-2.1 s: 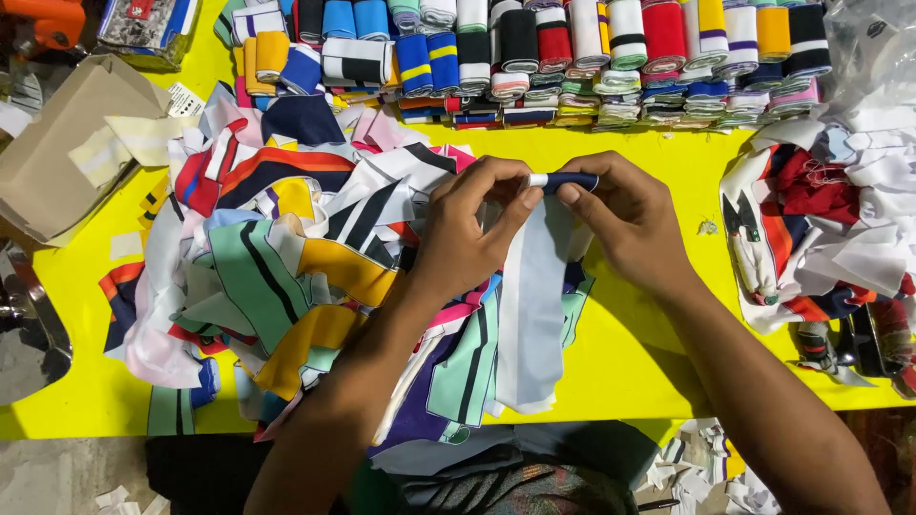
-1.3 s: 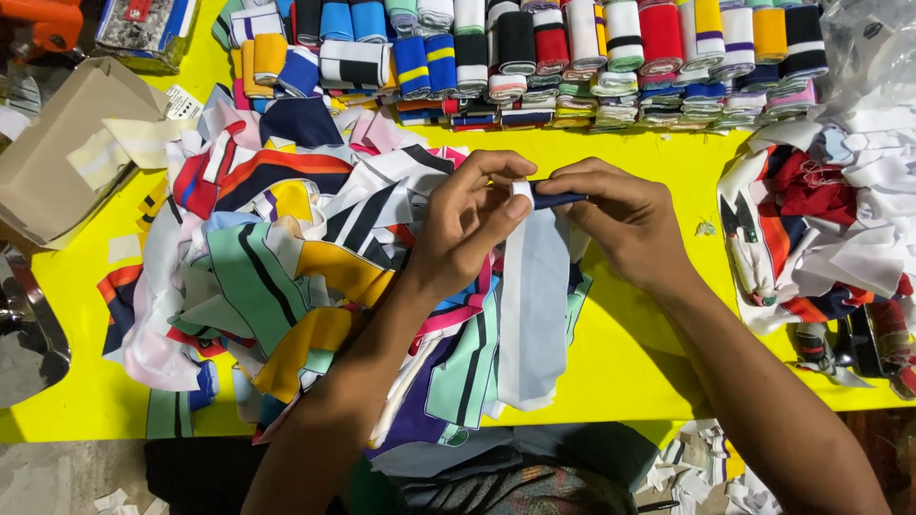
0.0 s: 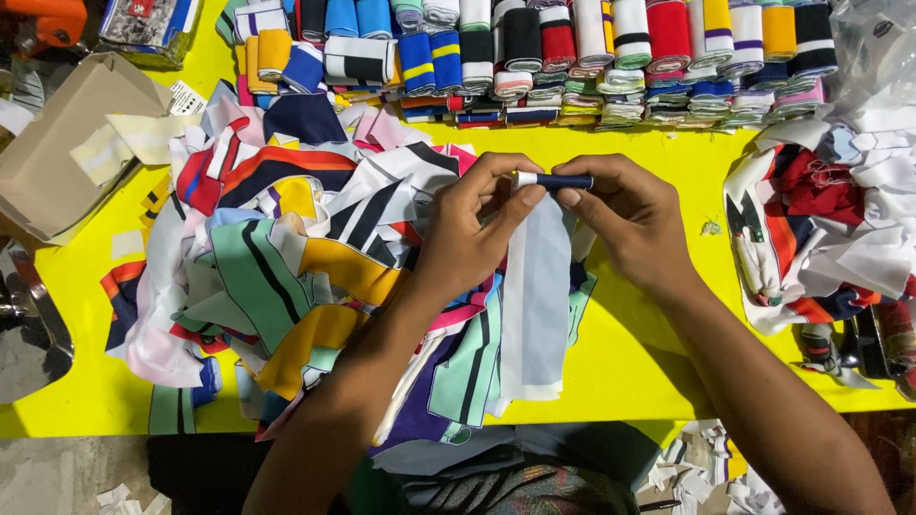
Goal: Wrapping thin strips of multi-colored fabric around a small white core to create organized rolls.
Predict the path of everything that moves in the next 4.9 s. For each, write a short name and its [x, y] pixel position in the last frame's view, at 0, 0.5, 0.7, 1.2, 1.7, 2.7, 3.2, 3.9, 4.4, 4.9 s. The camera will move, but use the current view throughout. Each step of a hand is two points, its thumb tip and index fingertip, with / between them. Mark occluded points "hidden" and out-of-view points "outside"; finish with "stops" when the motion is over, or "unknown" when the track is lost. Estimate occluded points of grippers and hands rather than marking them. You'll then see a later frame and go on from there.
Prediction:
navy and white fabric strip: [544, 232] [540, 227] [541, 229] [540, 216] [545, 220] [544, 220] [548, 230] [542, 220] [537, 215] [541, 212]
left hand: [530, 193]/[534, 171] [529, 196]/[532, 162] [536, 197]/[537, 165] [521, 176]/[530, 155] [539, 192]/[530, 154] [531, 192]/[533, 177] [535, 206]/[536, 184] [528, 194]/[529, 177] stops
right hand: [569, 196]/[559, 167] [568, 193]/[552, 167] [566, 198]/[556, 171] [548, 210]/[559, 132] [569, 189]/[560, 165] [563, 197]/[552, 174] [571, 203]/[553, 184] [567, 205]/[557, 169] [572, 202]/[560, 164] [565, 197]/[553, 174]

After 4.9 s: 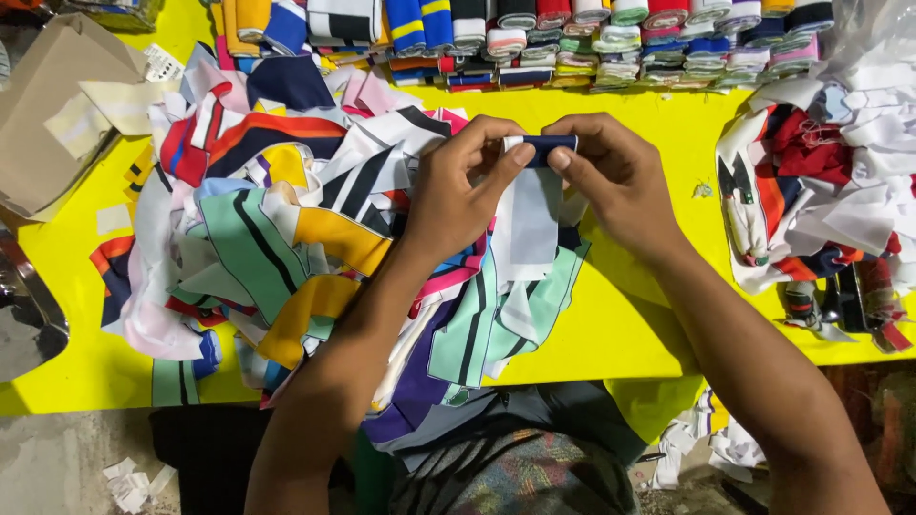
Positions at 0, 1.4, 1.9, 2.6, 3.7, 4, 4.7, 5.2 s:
navy and white fabric strip: [535, 172] [535, 174] [537, 172] [543, 160] [537, 154] [538, 151] [531, 146] [539, 146]

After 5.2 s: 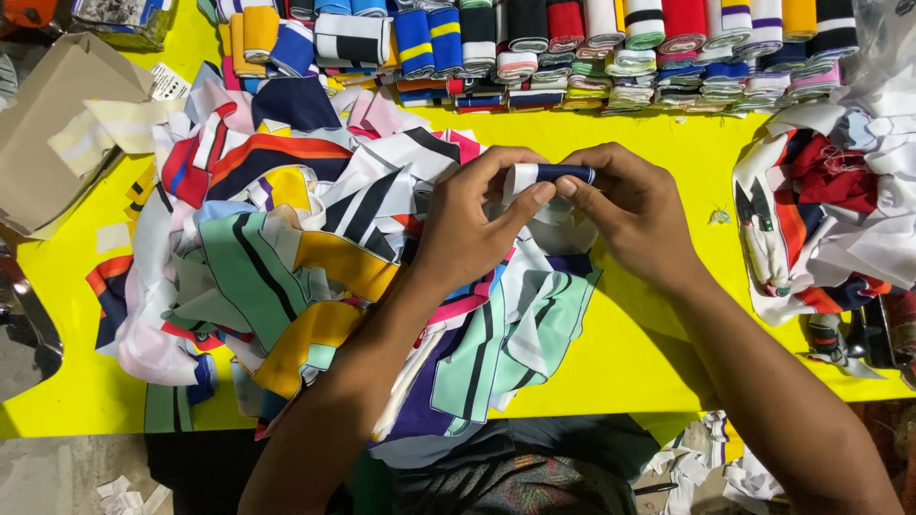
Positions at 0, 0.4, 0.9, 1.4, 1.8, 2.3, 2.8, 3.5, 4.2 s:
right hand: [569, 192]/[562, 162] [573, 178]/[558, 126] [575, 182]/[560, 151] [574, 190]/[562, 165] [573, 198]/[562, 169] [573, 196]/[562, 167] [565, 193]/[554, 156] [566, 197]/[553, 162] [579, 185]/[584, 134]

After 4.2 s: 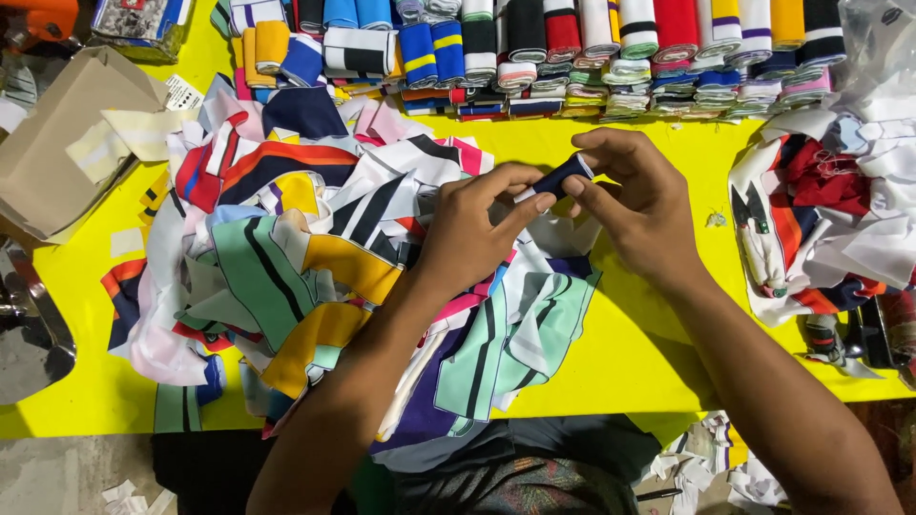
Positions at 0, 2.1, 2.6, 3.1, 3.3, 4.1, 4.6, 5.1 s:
navy and white fabric strip: [554, 179] hidden hidden [567, 30] stops
white fabric strip with black stripe: [404, 163] [404, 163] [404, 163] [450, 190] [468, 200] [601, 199] [641, 215] [637, 252]
left hand: [545, 199]/[542, 181] [561, 90]/[574, 47] [556, 94]/[567, 41] [502, 105]/[513, 72] [449, 144]/[458, 115] [476, 217]/[481, 183] [410, 232]/[411, 182] [500, 241]/[470, 179]

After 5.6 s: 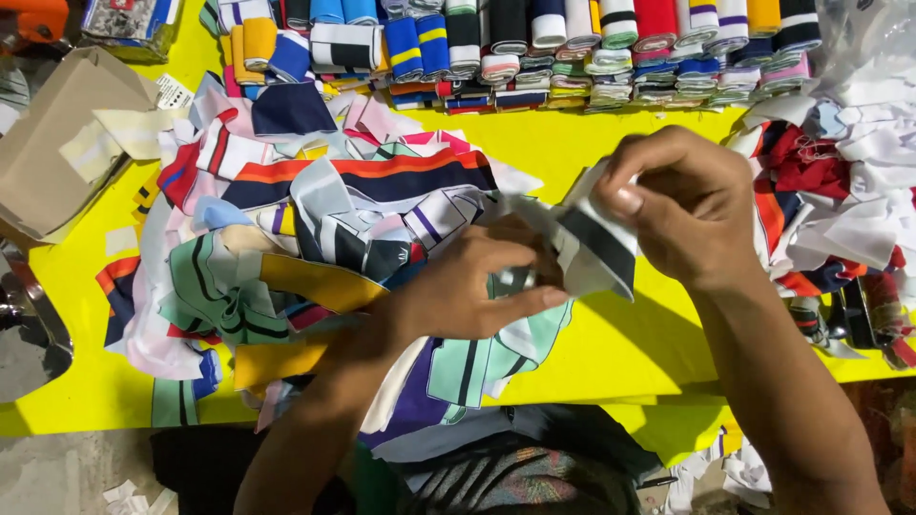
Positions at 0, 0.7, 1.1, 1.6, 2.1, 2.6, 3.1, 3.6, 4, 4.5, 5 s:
white fabric strip with black stripe: [587, 240] [505, 211] [521, 197] [580, 246] [573, 242] [556, 234] [533, 244] [525, 235] [528, 260] [549, 239] [587, 197]
left hand: [557, 295]/[562, 281] [520, 166]/[530, 97] [569, 161]/[634, 158] [620, 266]/[614, 288] [618, 284]/[554, 288] [598, 280]/[581, 257] [554, 202]/[536, 204] [526, 182]/[526, 161] [525, 196]/[543, 151] [533, 216]/[522, 166] [554, 272]/[565, 260]
right hand: [614, 201]/[607, 198] [524, 314]/[511, 321] [605, 249]/[584, 252] [590, 184]/[559, 171] [573, 184]/[545, 191] [574, 174]/[571, 146] [556, 188]/[548, 164] [559, 169]/[548, 139] [537, 192]/[547, 173] [565, 177]/[565, 159] [709, 67]/[672, 41]

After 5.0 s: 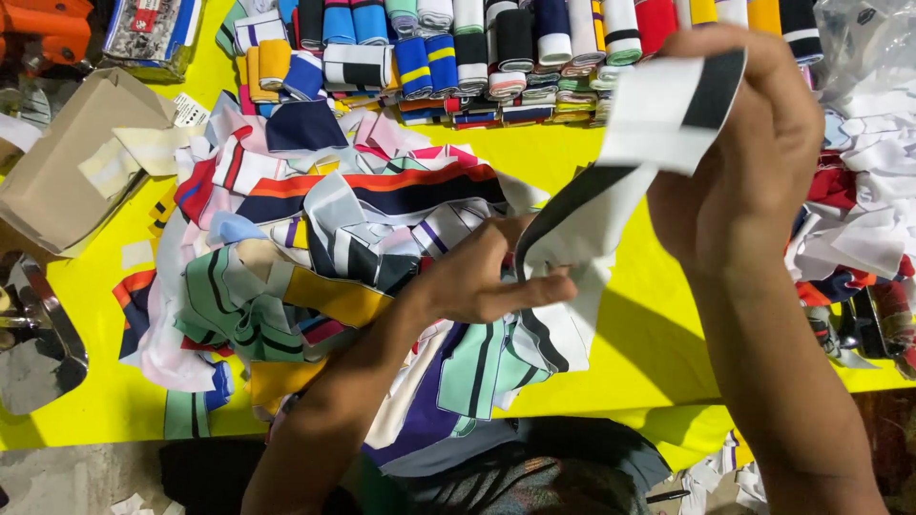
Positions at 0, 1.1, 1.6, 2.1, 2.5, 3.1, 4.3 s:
white fabric strip with black stripe: [594, 207] [527, 139] [562, 272] [608, 262] [589, 262] [591, 198] [566, 228]
left hand: [562, 280]/[572, 270] [531, 112]/[460, 16] [509, 109]/[466, 43] [506, 99]/[467, 31] [530, 116]/[495, 32] [589, 235]/[585, 156] [540, 307]/[514, 301]
right hand: [711, 83]/[674, 59] [559, 262]/[518, 256] [635, 445]/[505, 439] outside/[582, 480] [607, 408]/[551, 386] [655, 123]/[569, 165] [608, 129]/[581, 96]

